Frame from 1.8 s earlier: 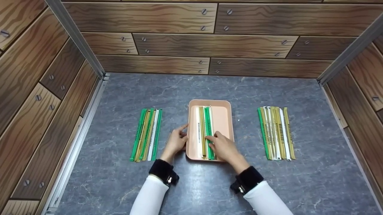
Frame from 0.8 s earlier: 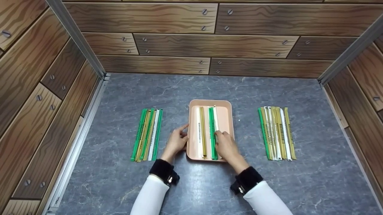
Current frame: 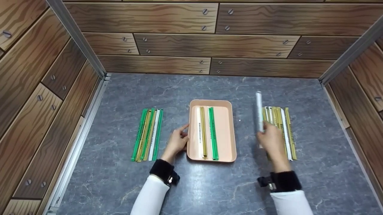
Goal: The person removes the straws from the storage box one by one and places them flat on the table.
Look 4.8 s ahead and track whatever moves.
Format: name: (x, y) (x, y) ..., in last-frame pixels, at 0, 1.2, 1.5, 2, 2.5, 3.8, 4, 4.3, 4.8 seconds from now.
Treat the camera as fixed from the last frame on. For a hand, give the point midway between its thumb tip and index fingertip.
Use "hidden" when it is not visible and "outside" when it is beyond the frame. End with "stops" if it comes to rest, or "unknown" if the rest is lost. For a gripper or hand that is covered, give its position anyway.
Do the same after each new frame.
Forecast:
white wrapped straw: (260, 119) (286, 132) stops
green wrapped straw: (214, 133) (214, 133) (214, 133) (216, 135) (218, 136) (220, 134) (224, 131) (249, 126) (286, 129)
left hand: (194, 132) (194, 132) (196, 133) (197, 124) stops
right hand: (265, 128) (286, 135) (257, 133) (221, 135) (221, 134) (224, 133) (229, 132) (253, 129) (288, 132)

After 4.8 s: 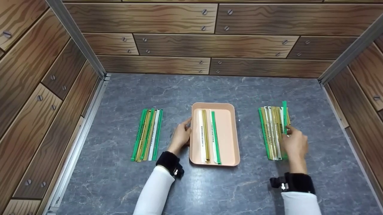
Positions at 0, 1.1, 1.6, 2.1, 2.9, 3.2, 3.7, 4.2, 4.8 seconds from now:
white wrapped straw: (202, 136) (202, 136) (202, 136) (202, 136) (201, 134) (201, 134) (205, 134) (207, 132) (199, 125)
left hand: (197, 125) (197, 125) (197, 125) (197, 125) (211, 136) (209, 140) (211, 144) (212, 138) (206, 133)
right hand: (287, 131) (269, 128) (246, 127) (239, 126) stops

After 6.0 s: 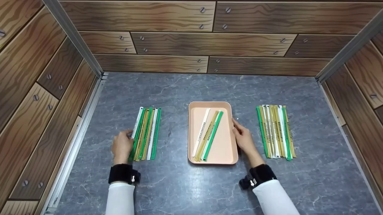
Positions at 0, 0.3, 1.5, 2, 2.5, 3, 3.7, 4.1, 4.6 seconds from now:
white wrapped straw: (201, 132) (201, 132) (201, 132) (201, 131) (203, 127) (185, 116) (139, 125) (136, 131) (134, 132)
left hand: (141, 136) (145, 134) (208, 133) (207, 134) (208, 133) (188, 122) (144, 130) (140, 134) (167, 130)

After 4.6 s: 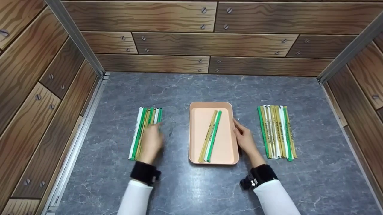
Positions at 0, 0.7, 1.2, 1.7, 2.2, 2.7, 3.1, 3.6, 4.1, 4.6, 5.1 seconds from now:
gold wrapped straw: (208, 136) (208, 135) (209, 134) (209, 133) (202, 125) (171, 122) (147, 128) (139, 133) stops
left hand: (167, 130) (210, 137) (212, 140) (212, 141) (204, 134) (172, 133) (151, 137) (142, 137) (170, 134) (210, 141) (211, 142)

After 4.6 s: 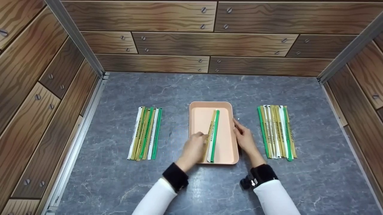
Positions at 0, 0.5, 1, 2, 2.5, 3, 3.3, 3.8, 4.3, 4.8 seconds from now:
gold wrapped straw: (209, 136) (209, 134) (205, 134) (204, 115) (177, 116) (158, 131) (157, 134) stops
left hand: (210, 141) (211, 142) (210, 141) (204, 129) (182, 127) (162, 138) (160, 139) (182, 131) (215, 136) (217, 141)

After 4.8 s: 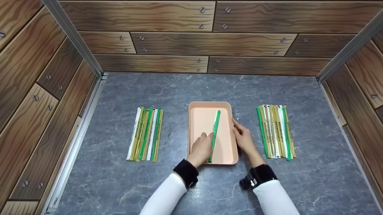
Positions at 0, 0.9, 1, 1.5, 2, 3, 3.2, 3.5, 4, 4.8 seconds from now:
white wrapped straw: (212, 134) (209, 134) (208, 134) (206, 128) (185, 124) (153, 134) stops
left hand: (217, 141) (214, 142) (213, 142) (209, 139) (189, 137) (157, 141) (161, 137) (186, 134) (219, 145) (215, 149)

